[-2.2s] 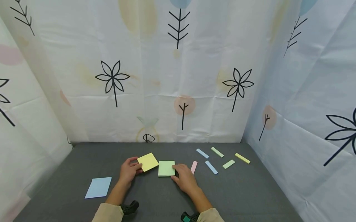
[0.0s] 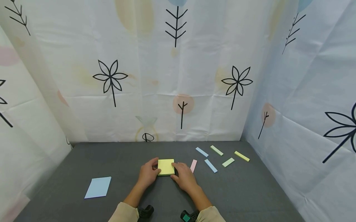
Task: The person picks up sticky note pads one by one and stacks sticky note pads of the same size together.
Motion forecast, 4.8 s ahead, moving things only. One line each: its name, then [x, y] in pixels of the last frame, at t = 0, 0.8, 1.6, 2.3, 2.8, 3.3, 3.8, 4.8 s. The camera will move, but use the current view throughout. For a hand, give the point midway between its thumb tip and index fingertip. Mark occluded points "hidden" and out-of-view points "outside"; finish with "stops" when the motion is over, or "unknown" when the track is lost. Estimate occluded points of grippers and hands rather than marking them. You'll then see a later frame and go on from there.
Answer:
blue square sticky note pad: [98, 187] [98, 187] [98, 187] [98, 187] [99, 187] [101, 185] [114, 175] [133, 164]
left hand: [158, 165] [158, 165] [144, 172] [114, 183] [105, 191] [104, 188] [112, 180] [128, 170]

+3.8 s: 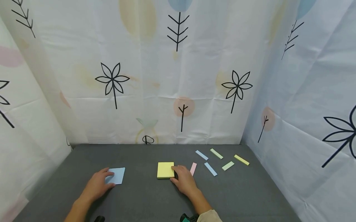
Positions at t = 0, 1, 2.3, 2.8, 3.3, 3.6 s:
blue square sticky note pad: [114, 176] [133, 166] stops
left hand: [112, 182] [127, 172] [129, 172] stops

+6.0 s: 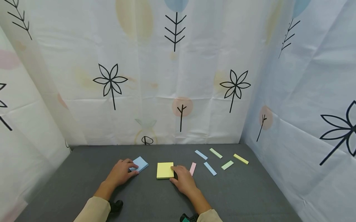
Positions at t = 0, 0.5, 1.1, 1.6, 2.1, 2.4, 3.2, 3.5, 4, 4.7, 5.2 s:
blue square sticky note pad: [139, 165] [138, 165] [137, 165] [136, 164] [137, 164] [139, 162] [157, 170] [160, 169] [164, 169] stops
left hand: [136, 172] [135, 170] [131, 168] [129, 168] [129, 165] [132, 163] [147, 169] [150, 169] [155, 171] stops

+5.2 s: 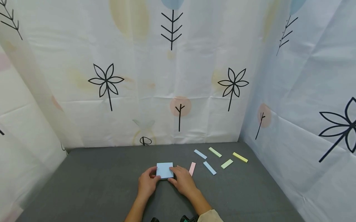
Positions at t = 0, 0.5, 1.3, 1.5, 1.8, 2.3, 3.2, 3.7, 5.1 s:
right hand: [168, 175] [169, 175] [179, 173] [184, 174] [189, 175] [190, 175] [191, 172] [191, 170] [190, 177]

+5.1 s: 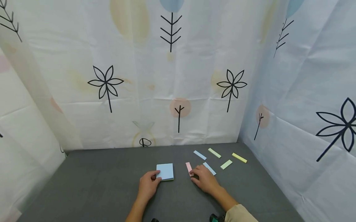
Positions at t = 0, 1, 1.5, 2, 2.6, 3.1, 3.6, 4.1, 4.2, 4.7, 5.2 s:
left hand: [159, 176] [159, 176] [159, 176] [159, 176] [159, 176] [155, 170] [176, 177] [186, 182] [187, 182] [188, 186] [188, 187]
right hand: [190, 178] [189, 175] [189, 173] [189, 169] stops

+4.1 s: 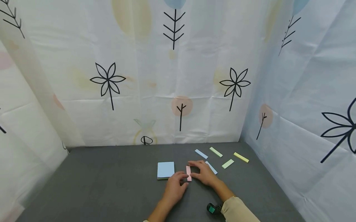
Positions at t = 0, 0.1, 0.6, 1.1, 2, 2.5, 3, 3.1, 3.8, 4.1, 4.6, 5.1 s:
blue narrow sticky note pad: [211, 168] [211, 168] [211, 168] [211, 168] [211, 168] [209, 169] [209, 170] [209, 170] [208, 170] [203, 171] stops
right hand: [189, 169] [189, 169] [189, 169] [189, 170] [205, 168] [207, 172] [210, 175] [209, 175] [208, 175] [204, 177] [202, 175] [201, 173]

